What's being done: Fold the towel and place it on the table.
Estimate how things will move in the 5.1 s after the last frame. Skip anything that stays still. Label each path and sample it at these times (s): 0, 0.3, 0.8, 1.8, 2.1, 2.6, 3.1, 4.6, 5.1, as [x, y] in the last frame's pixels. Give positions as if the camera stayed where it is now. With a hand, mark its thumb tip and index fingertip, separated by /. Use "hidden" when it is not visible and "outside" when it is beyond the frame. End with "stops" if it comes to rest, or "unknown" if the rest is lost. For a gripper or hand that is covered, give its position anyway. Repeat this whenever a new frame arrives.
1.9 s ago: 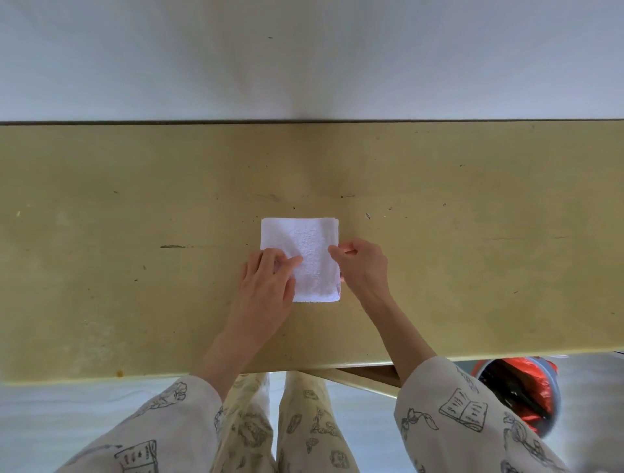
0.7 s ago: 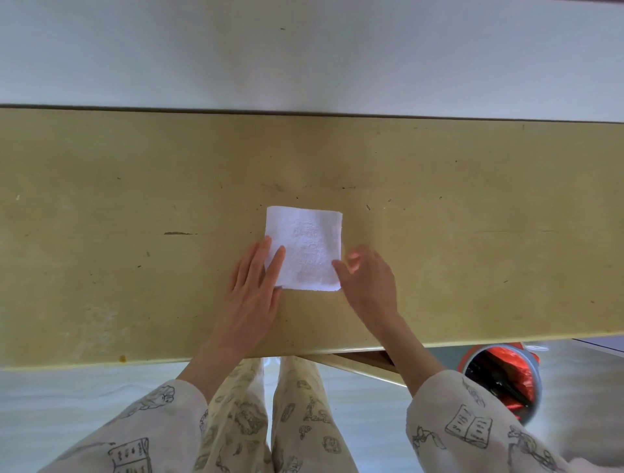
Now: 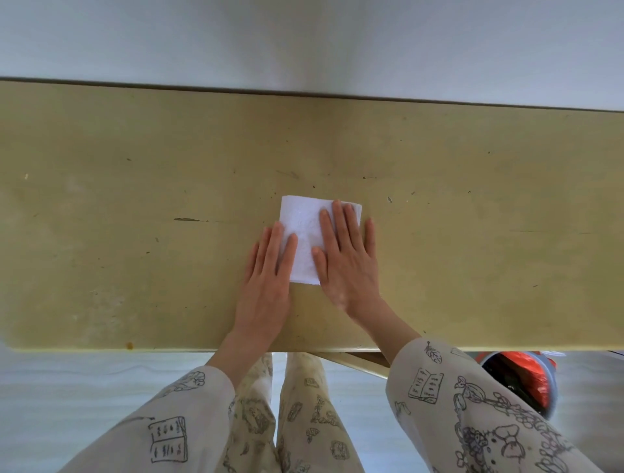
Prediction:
folded white towel: [318, 241] [318, 241] [318, 241] [316, 241] [318, 239] [318, 239] [318, 239] outside outside
left hand: [272, 268]/[287, 233] [276, 274]/[281, 228] [299, 214]/[292, 188] [305, 225]/[278, 216] [280, 173]/[281, 176] [301, 260]/[292, 215] [309, 285]/[294, 213] outside outside
right hand: [318, 243]/[329, 210] [317, 245]/[329, 210] [316, 244]/[329, 211] [318, 241]/[326, 213] [318, 240]/[326, 213] [316, 244]/[328, 211] [333, 230]/[349, 200] outside unknown

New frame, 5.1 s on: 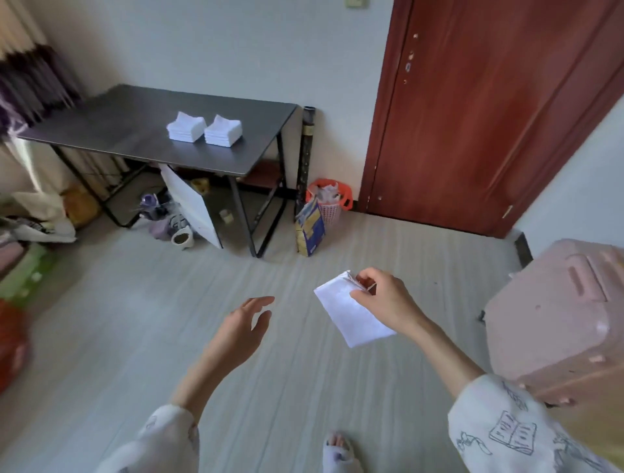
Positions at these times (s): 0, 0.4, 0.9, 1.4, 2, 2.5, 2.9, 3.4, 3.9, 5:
folded white towel: [353, 312] [249, 212] [161, 145] [146, 109] [176, 116] [185, 125] [187, 127] [186, 121] stops
left hand: [268, 311]/[274, 297] [220, 213]/[218, 193] [156, 134]/[145, 136] [136, 87]/[140, 100] [168, 101]/[170, 106] [178, 111]/[180, 117] [180, 112]/[180, 118] [176, 116]/[180, 114] [187, 127]/[190, 120] [203, 119]/[201, 128]
right hand: [354, 292]/[357, 289] [241, 200]/[243, 197] [157, 134]/[158, 132] [159, 101]/[164, 111] [191, 109]/[191, 112] [200, 116]/[202, 122] [202, 119]/[205, 125] [190, 116]/[195, 118] [193, 127]/[203, 126] [192, 134]/[186, 143]

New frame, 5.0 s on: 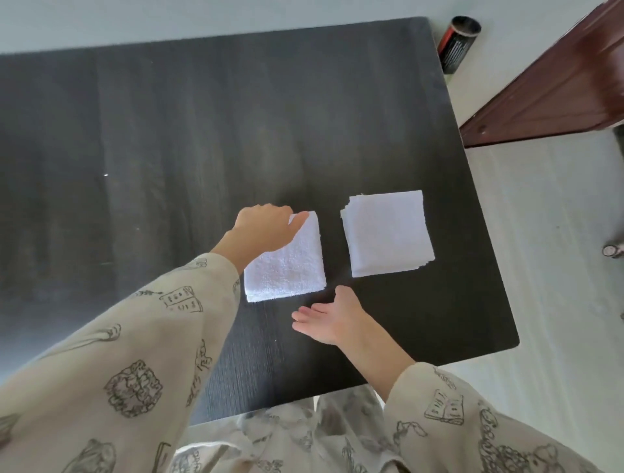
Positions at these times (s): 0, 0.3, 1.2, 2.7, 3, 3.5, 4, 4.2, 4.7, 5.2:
stack of white towels: [387, 233] [387, 233] [387, 233] [387, 233] [387, 233] [387, 233] [385, 237] [382, 238] [381, 241] [380, 243]
left hand: [304, 211]/[283, 218] [302, 215]/[281, 221] [229, 255]/[237, 267] [375, 240]/[359, 217] [389, 215]/[377, 190] [376, 200]/[371, 209] [348, 217]/[363, 225] [347, 215]/[360, 222] [350, 275]/[365, 273] [350, 270]/[372, 272]
right hand: [326, 288]/[306, 302] [302, 274]/[287, 276] [335, 243]/[320, 253] [382, 235]/[384, 210] [414, 209]/[418, 188] [422, 213]/[413, 229] [418, 212]/[397, 224] [414, 211]/[395, 223] [392, 193]/[384, 180] [379, 200]/[382, 205]

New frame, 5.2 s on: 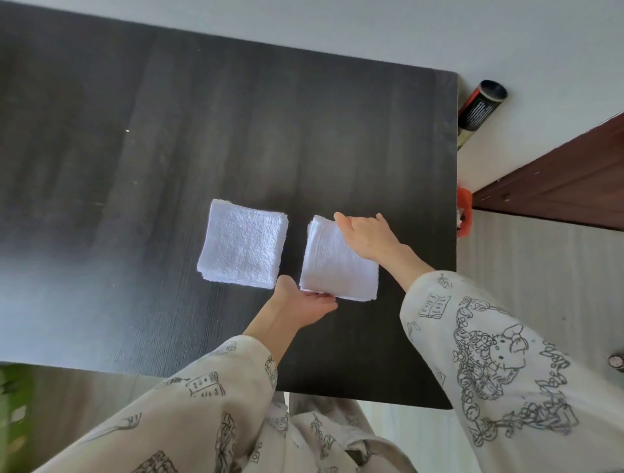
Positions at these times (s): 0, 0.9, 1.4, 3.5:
folded white towel: [243, 244] [247, 246] [244, 245] [277, 43]
stack of white towels: [244, 246] [246, 248] [244, 247] [277, 47]
stack of white towels: [340, 260] [321, 258] [319, 257] [339, 66]
left hand: [303, 275]/[326, 286] [211, 236]/[213, 227] [195, 267]/[214, 270] [267, 43]/[250, 70]
right hand: [352, 220]/[352, 225] [351, 241]/[350, 247] [359, 277]/[356, 284] [346, 62]/[343, 91]

